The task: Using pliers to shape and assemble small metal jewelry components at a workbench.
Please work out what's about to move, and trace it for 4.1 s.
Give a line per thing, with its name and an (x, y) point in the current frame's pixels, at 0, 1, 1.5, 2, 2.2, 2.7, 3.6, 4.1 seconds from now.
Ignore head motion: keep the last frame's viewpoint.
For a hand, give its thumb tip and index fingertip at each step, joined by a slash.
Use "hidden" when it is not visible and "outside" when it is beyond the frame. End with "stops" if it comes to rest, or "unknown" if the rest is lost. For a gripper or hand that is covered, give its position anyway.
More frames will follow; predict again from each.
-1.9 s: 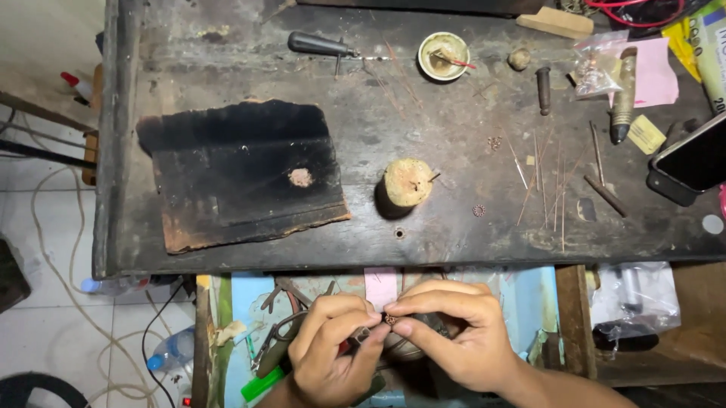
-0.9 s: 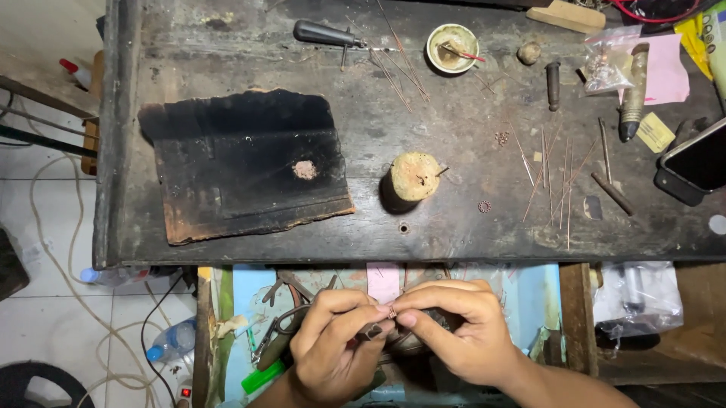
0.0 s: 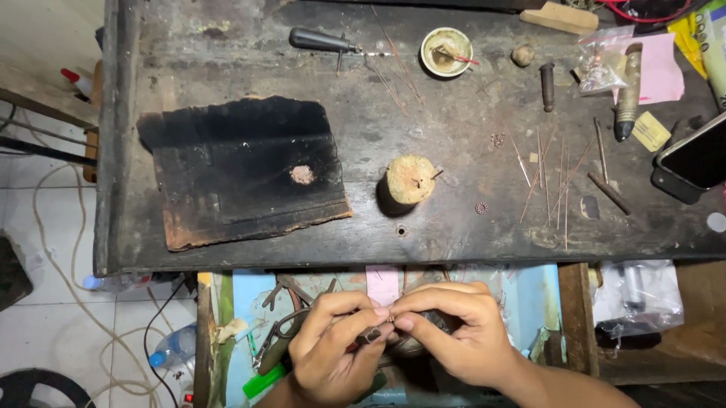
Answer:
red-handled pliers: (368, 337) (366, 337) (360, 333) (357, 328) (354, 317) (350, 310) (375, 308) (410, 311)
small copper filigree ring: (390, 318) (392, 318) (392, 319) (391, 314) (406, 284) (466, 240) stops
left hand: (383, 328)/(380, 308) (383, 326)/(381, 313) (385, 321)/(382, 311) (381, 320)/(379, 306) (375, 308)/(376, 302) (375, 305)/(380, 300) (393, 308)/(398, 281) (405, 322)/(413, 300)
right hand: (399, 317)/(390, 312) (398, 320)/(395, 310) (398, 321)/(398, 309) (398, 318)/(397, 308) (410, 284)/(411, 277) (470, 247)/(468, 238) (450, 251)/(436, 251) (443, 290)/(430, 288)

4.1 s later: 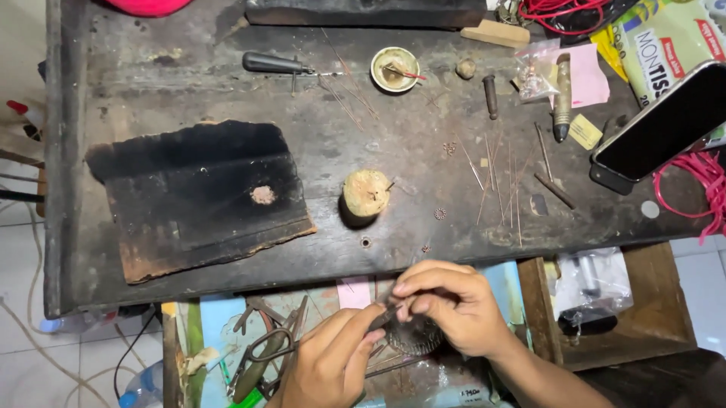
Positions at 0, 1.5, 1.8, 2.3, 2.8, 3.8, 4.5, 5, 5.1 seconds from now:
red-handled pliers: (380, 321) (378, 333) (377, 335) (378, 337) (379, 337) (384, 345) stops
left hand: (377, 332)/(381, 309) (357, 331)/(378, 312) (357, 336)/(378, 312) (360, 336)/(380, 314) (362, 337)/(380, 314) (374, 346)/(377, 345) (372, 346)/(377, 350) (374, 352)/(376, 341) (373, 351)/(377, 342)
right hand: (409, 297)/(396, 296) (410, 332)/(404, 315) (411, 345)/(401, 295) (408, 342)/(405, 318) (409, 343)/(406, 320) (417, 339)/(420, 333) stops

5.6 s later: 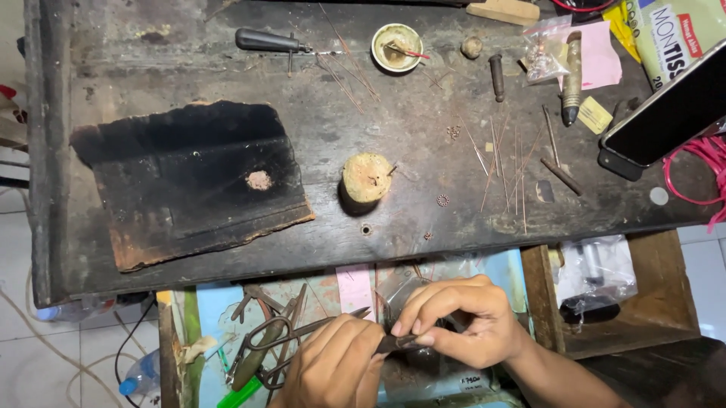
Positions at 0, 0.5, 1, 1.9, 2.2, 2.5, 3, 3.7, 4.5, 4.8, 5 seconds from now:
red-handled pliers: (386, 345) (388, 344) (388, 342) (372, 348) (357, 324) (355, 321) (355, 327) (361, 332) (365, 328) stops
small copper filigree ring: (428, 237) (428, 237) (428, 237) (428, 237) (428, 237) (430, 235) (411, 257) (396, 283) stops
left hand: (381, 350)/(379, 342) (378, 345)/(383, 339) (379, 343)/(384, 336) (380, 358)/(403, 346) (352, 320)/(372, 279) (349, 316)/(372, 275) (347, 323)/(374, 282) (365, 333)/(379, 291) (372, 329)/(385, 289) (373, 328)/(387, 287) (372, 325)/(389, 284)
right hand: (419, 335)/(419, 331) (423, 335)/(421, 330) (420, 334)/(418, 327) (437, 280)/(435, 244) (437, 240)/(429, 224) (431, 242)/(427, 233) (416, 264)/(414, 253) (399, 292)/(395, 279) (399, 294)/(402, 281) (397, 292)/(402, 280) (396, 289)/(401, 280)

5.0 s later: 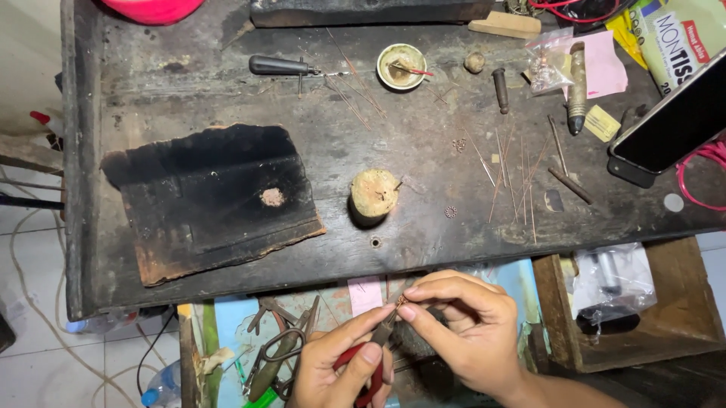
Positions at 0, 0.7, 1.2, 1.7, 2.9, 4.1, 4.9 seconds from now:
red-handled pliers: (374, 343) (375, 340) (377, 337) (378, 337) (377, 336) (344, 362) (339, 358)
small copper filigree ring: (402, 300) (400, 298) (400, 293) (402, 292) (401, 291) (373, 343) (377, 340)
left hand: (380, 345)/(397, 302) (378, 342)/(394, 299) (379, 337)/(395, 295) (382, 338)/(397, 296) (381, 337)/(398, 294) (367, 350)/(362, 335) (367, 347)/(360, 336)
right hand: (403, 308)/(408, 299) (400, 304)/(405, 296) (402, 300)/(404, 287) (404, 299)/(405, 288) (404, 299)/(405, 288) (381, 344)/(374, 333) (383, 342)/(378, 330)

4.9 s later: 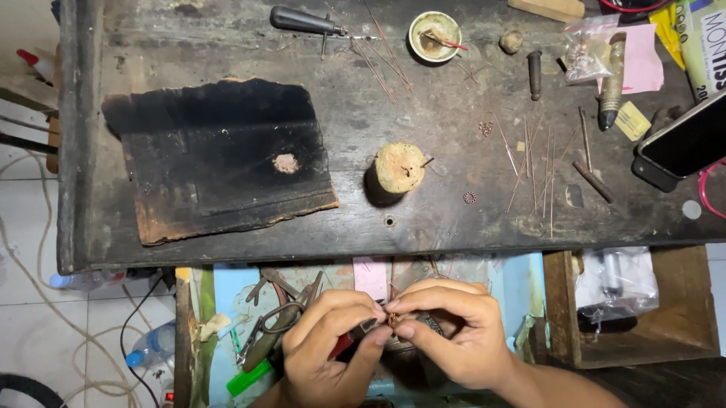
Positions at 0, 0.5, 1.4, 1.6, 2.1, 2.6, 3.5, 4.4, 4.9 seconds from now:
red-handled pliers: (354, 334) (358, 336) (356, 326) (358, 325) (350, 294) (350, 289) (358, 290) (358, 281) (360, 280)
small copper filigree ring: (392, 320) (393, 323) (397, 319) (397, 315) (433, 252) (459, 227) stops
left hand: (384, 326)/(376, 314) (384, 325)/(381, 314) (382, 321)/(391, 309) (384, 319)/(389, 307) (372, 294)/(379, 283) (371, 295)/(378, 284) (378, 300)/(385, 286) (379, 290)/(384, 276) (379, 291)/(385, 275)
right hand: (396, 322)/(392, 309) (399, 324)/(395, 313) (396, 325)/(401, 309) (396, 322)/(400, 308) (434, 261)/(433, 251) (457, 252)/(457, 234) (453, 210)/(447, 202) (436, 217)/(422, 203) (436, 218)/(423, 205)

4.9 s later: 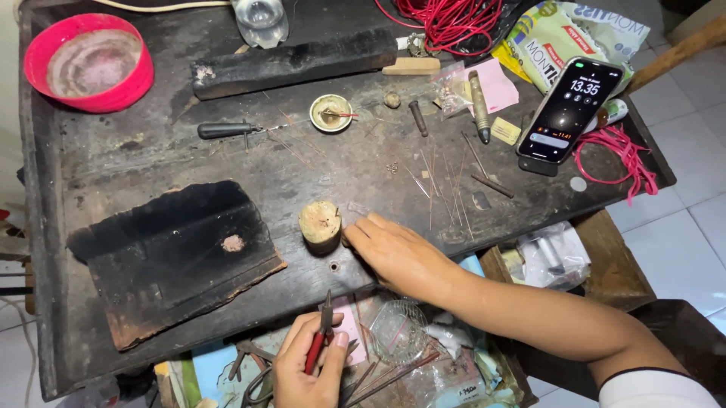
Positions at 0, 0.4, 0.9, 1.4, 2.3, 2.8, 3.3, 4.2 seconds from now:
red-handled pliers: (322, 331) (323, 330) (320, 328) (300, 324) (312, 340) (355, 331) (354, 340) (351, 340)
left hand: (341, 335)/(344, 319) (340, 335)/(343, 319) (339, 331)/(341, 317) (319, 331)/(315, 318) (322, 346)/(327, 325) (352, 343)/(363, 322) (347, 348)/(354, 321) (326, 351)/(351, 324)
right hand: (377, 257)/(360, 249) (385, 260)/(358, 246) (378, 262)/(367, 248) (382, 250)/(357, 249) (379, 289)/(370, 275) (379, 307)/(372, 300) (375, 331)/(368, 319) (379, 340)/(370, 325)

